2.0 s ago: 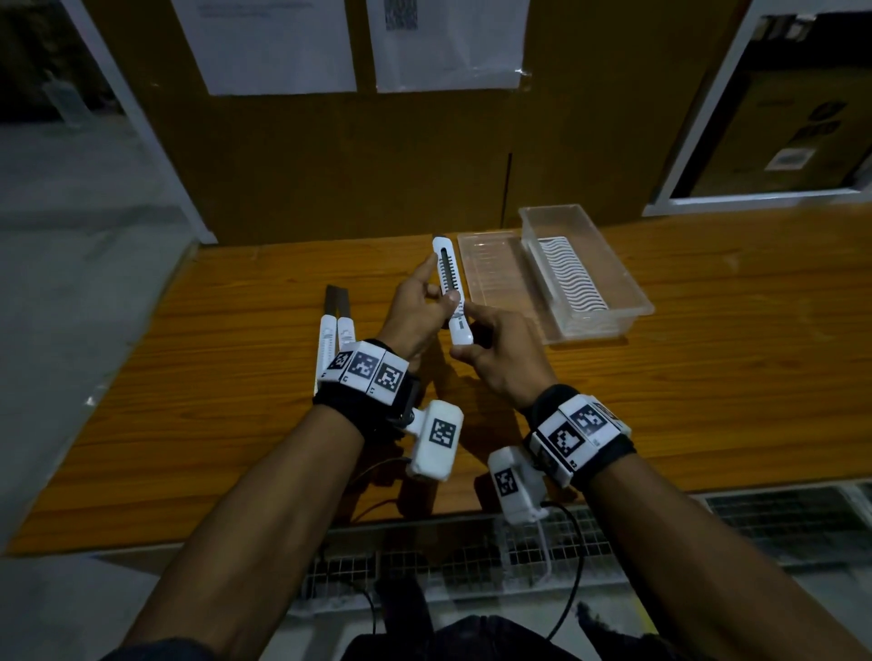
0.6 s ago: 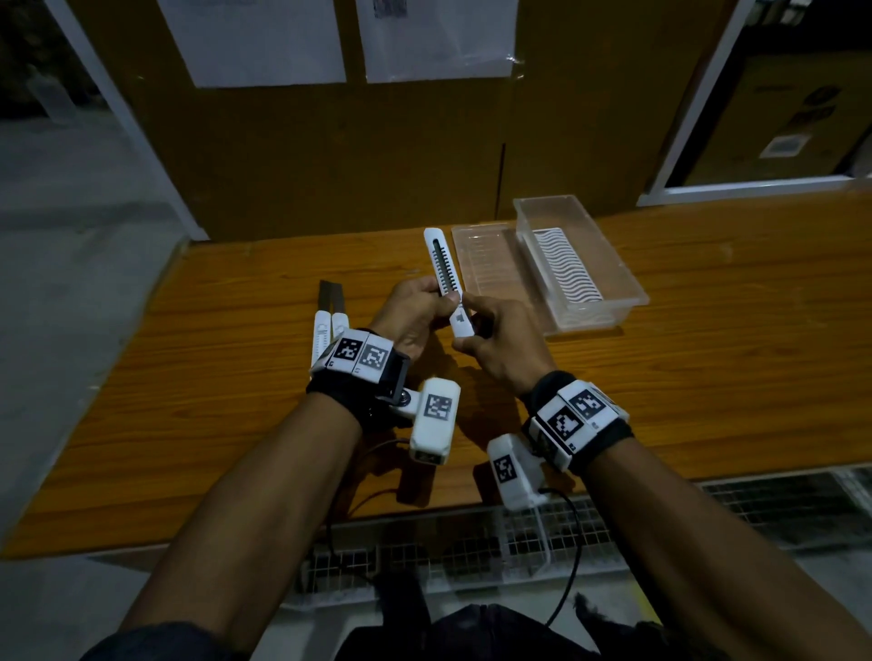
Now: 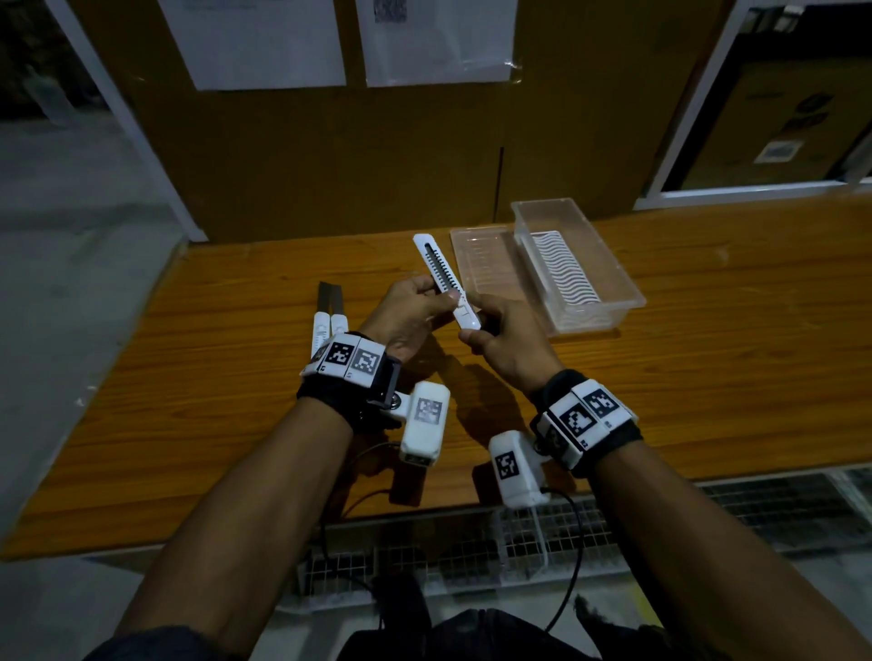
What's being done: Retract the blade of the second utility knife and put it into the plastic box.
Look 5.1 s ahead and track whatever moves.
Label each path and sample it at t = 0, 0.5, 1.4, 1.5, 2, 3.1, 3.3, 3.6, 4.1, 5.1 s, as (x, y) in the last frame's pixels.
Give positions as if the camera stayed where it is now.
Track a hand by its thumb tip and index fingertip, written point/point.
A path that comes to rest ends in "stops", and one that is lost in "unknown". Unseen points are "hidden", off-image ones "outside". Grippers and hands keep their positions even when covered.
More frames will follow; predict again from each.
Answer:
white utility knife: (447, 281) (446, 283) (457, 277) (462, 283) (485, 267) (490, 263) (491, 281) (500, 270) (495, 292) (501, 282)
left hand: (460, 297)/(462, 286) (450, 292)/(459, 294) (425, 294)/(413, 253) (426, 304)/(424, 277) (459, 307)/(447, 295) (436, 271)/(419, 253) (439, 277)/(424, 261) (441, 280)/(425, 261) (444, 283)/(435, 262) (476, 283)/(490, 279)
right hand: (458, 331)/(456, 288) (451, 341)/(453, 288) (510, 290)/(494, 271) (517, 281)/(500, 265) (489, 267)/(545, 212) (493, 265)/(513, 193) (490, 282)/(503, 210) (501, 271)/(514, 203) (496, 285)/(499, 227) (525, 296)/(521, 283)

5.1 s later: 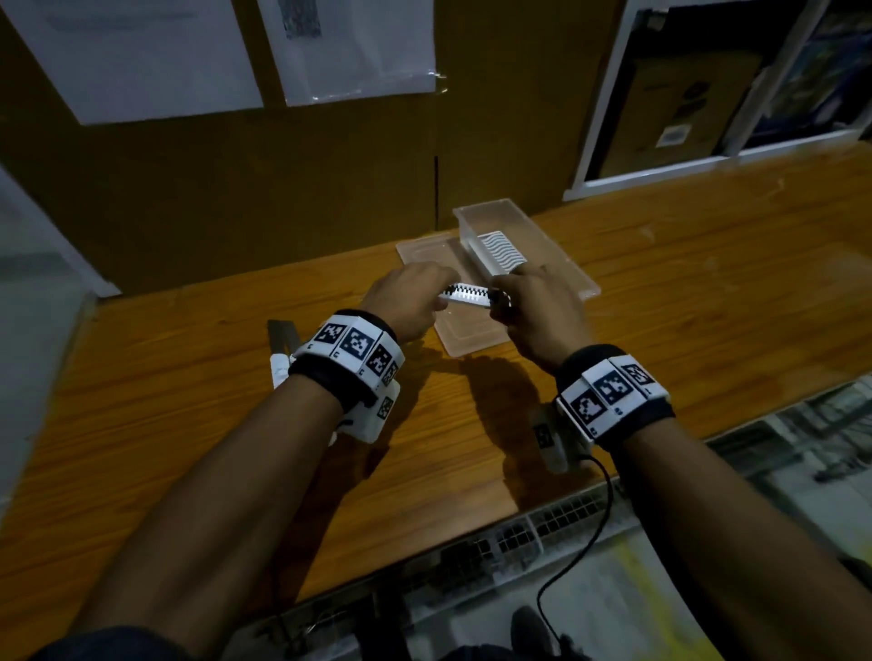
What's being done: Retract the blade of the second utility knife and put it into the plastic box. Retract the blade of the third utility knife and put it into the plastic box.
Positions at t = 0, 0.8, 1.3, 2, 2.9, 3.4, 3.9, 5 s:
white utility knife: (470, 294) (522, 261) (508, 263) stops
white utility knife: (279, 368) (279, 368) (279, 368) (292, 383) (279, 373) (335, 312) (362, 310) (376, 301)
left hand: (444, 300)/(457, 293) (461, 293)/(446, 273) (439, 302)/(423, 286) (290, 359)/(276, 375) (289, 364)/(270, 373) (343, 310)/(334, 313) (344, 276)/(350, 287) (362, 271)/(369, 269)
right hand: (495, 305)/(489, 292) (521, 283)/(534, 272) (525, 271)/(527, 265) (400, 306)/(394, 285) (373, 356)/(375, 335) (349, 342)/(349, 325) (369, 354)/(370, 316) (389, 359)/(385, 310)

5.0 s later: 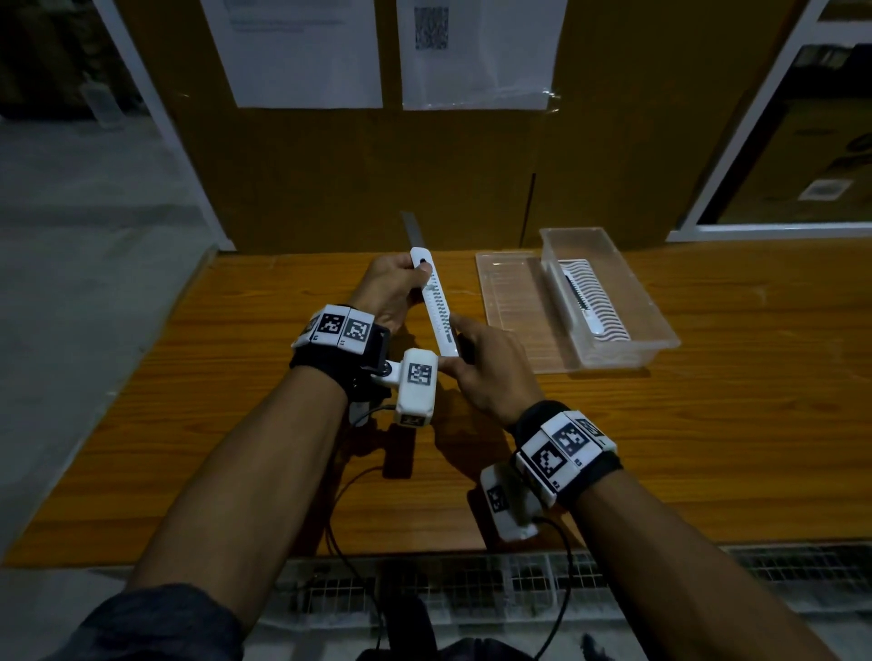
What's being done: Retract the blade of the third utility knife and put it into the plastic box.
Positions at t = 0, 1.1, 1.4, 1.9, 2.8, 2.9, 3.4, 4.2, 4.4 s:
white utility knife: (435, 301) (431, 302) (435, 302) (439, 297) (448, 295) (451, 293) (458, 282) (466, 278) (468, 275)
left hand: (430, 271)/(437, 271) (424, 266)/(428, 276) (432, 273)/(435, 280) (440, 273)/(443, 271) (448, 288)/(455, 280) (454, 291)/(458, 274) (464, 291)/(471, 282) (474, 300)/(476, 281) (476, 304)/(478, 281)
right hand: (433, 358)/(442, 311) (433, 362)/(439, 308) (437, 359)/(444, 311) (441, 353)/(450, 304) (451, 351)/(457, 303) (452, 350)/(459, 300) (458, 337)/(469, 289) (465, 337)/(473, 286) (468, 336)/(478, 284)

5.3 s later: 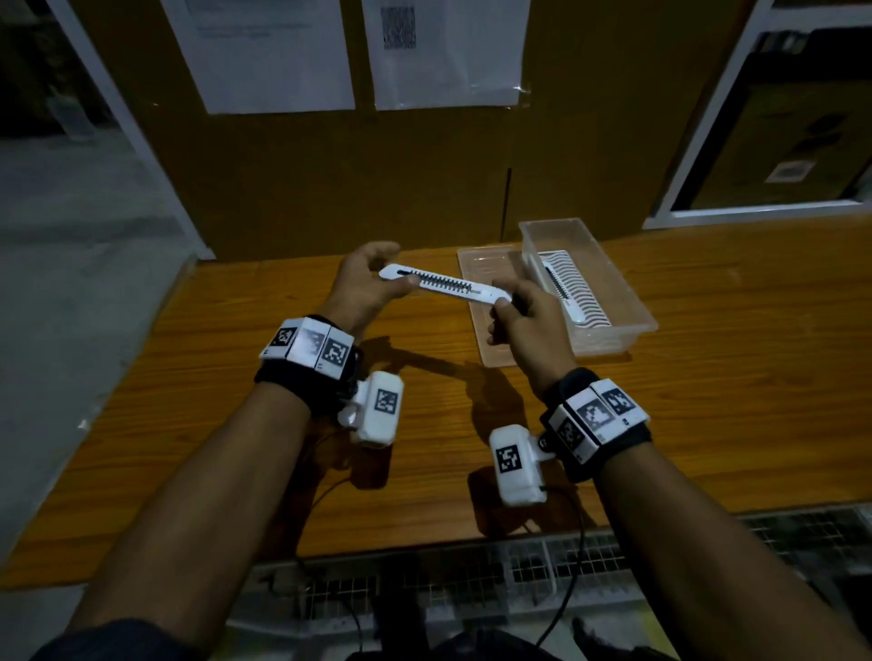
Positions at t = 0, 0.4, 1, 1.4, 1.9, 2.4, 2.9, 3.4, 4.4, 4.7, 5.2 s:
white utility knife: (446, 284) (456, 296) (492, 285) (509, 243) (509, 260) (517, 281) (527, 249) (512, 272) (592, 274) (580, 278) (587, 302)
left hand: (415, 280)/(395, 244) (436, 318)/(429, 307) (465, 322)/(447, 309) (439, 294)/(424, 274) (454, 291)/(440, 275) (484, 316)/(477, 316) (454, 313)/(441, 276) (456, 301)/(440, 280) (481, 308)/(459, 295) (471, 312)/(449, 299) (444, 315)/(421, 300)
right hand: (500, 300)/(487, 284) (514, 272)/(501, 262) (496, 289)/(540, 242) (510, 245)/(546, 182) (513, 263)/(533, 208) (522, 282)/(566, 244) (513, 268)/(569, 199) (512, 279)/(543, 207) (594, 277)/(606, 283) (586, 275)/(589, 269) (570, 280)/(580, 286)

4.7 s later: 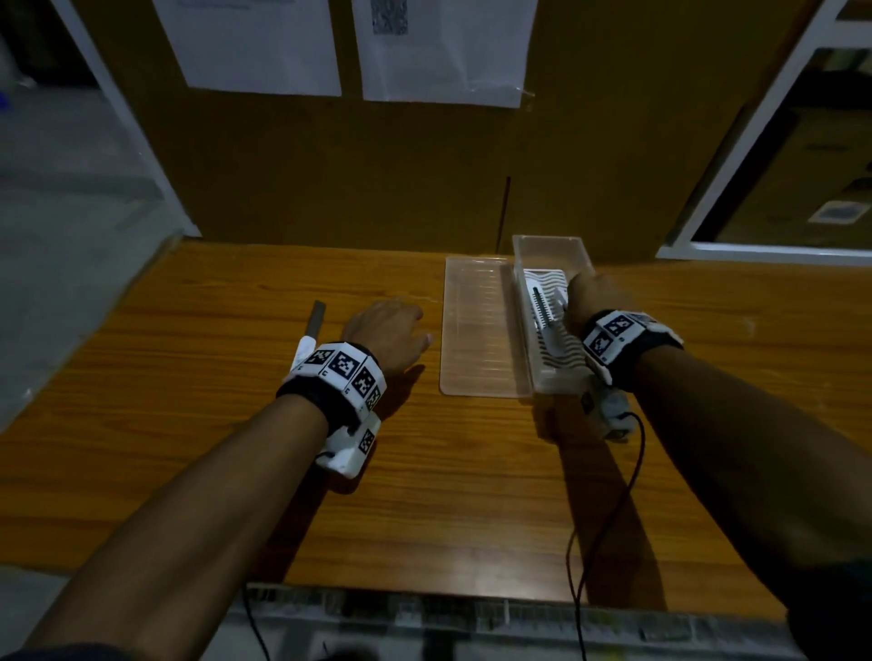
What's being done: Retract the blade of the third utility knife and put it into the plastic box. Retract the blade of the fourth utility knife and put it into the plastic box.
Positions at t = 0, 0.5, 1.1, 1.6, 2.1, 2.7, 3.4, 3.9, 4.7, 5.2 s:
white utility knife: (561, 311) (563, 340) (547, 326) stops
white utility knife: (304, 350) (304, 350) (275, 387) (278, 373) (304, 319) (302, 327) (318, 334) (328, 331) (326, 300) (329, 294)
left hand: (432, 333)/(416, 314) (403, 332)/(386, 311) (304, 343)/(277, 355) (323, 363)/(291, 364) (339, 301)/(333, 289) (323, 268)/(333, 282) (346, 300)/(350, 299) (347, 296)/(328, 278) (352, 271)/(353, 260) (362, 265)/(368, 260)
right hand: (571, 307)/(576, 300) (551, 310)/(560, 319) (383, 329)/(393, 310) (356, 362)/(374, 346) (323, 353)/(343, 322) (325, 386)/(336, 313) (332, 393)/(352, 331) (342, 379)/(358, 324) (349, 355)/(375, 335) (356, 347)/(376, 360)

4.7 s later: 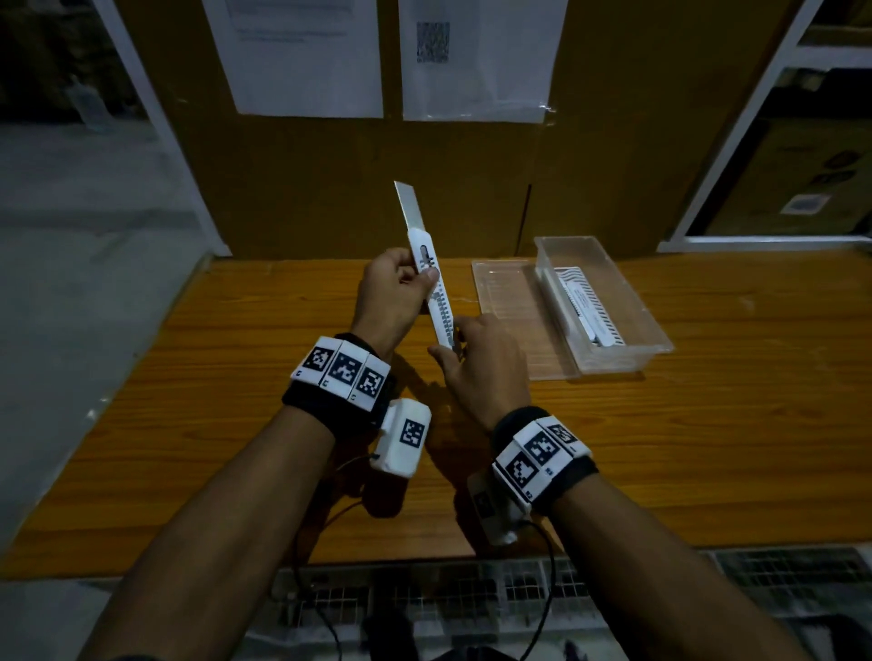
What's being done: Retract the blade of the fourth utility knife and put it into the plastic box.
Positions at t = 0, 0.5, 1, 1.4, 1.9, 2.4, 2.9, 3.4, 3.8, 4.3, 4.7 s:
white utility knife: (433, 288) (441, 281) (439, 295) (439, 298) (443, 298) (426, 294) (429, 292) (446, 288) (441, 301) (458, 307) (489, 295)
left hand: (431, 268)/(427, 259) (442, 261)/(444, 257) (446, 293)/(440, 268) (445, 294)/(448, 295) (453, 311)/(448, 293) (435, 302)/(434, 296) (440, 305)/(444, 306) (461, 318)/(457, 297) (446, 310)/(423, 284) (418, 308)/(423, 297) (457, 328)/(445, 331)
right hand: (431, 343)/(448, 325) (437, 336)/(455, 346) (436, 348)/(455, 361) (437, 350)/(453, 362) (440, 350)/(459, 363) (434, 349)/(444, 334) (434, 348)/(442, 342) (449, 348)/(456, 346) (469, 344)/(469, 323) (510, 310)/(498, 296) (507, 289)/(512, 268)

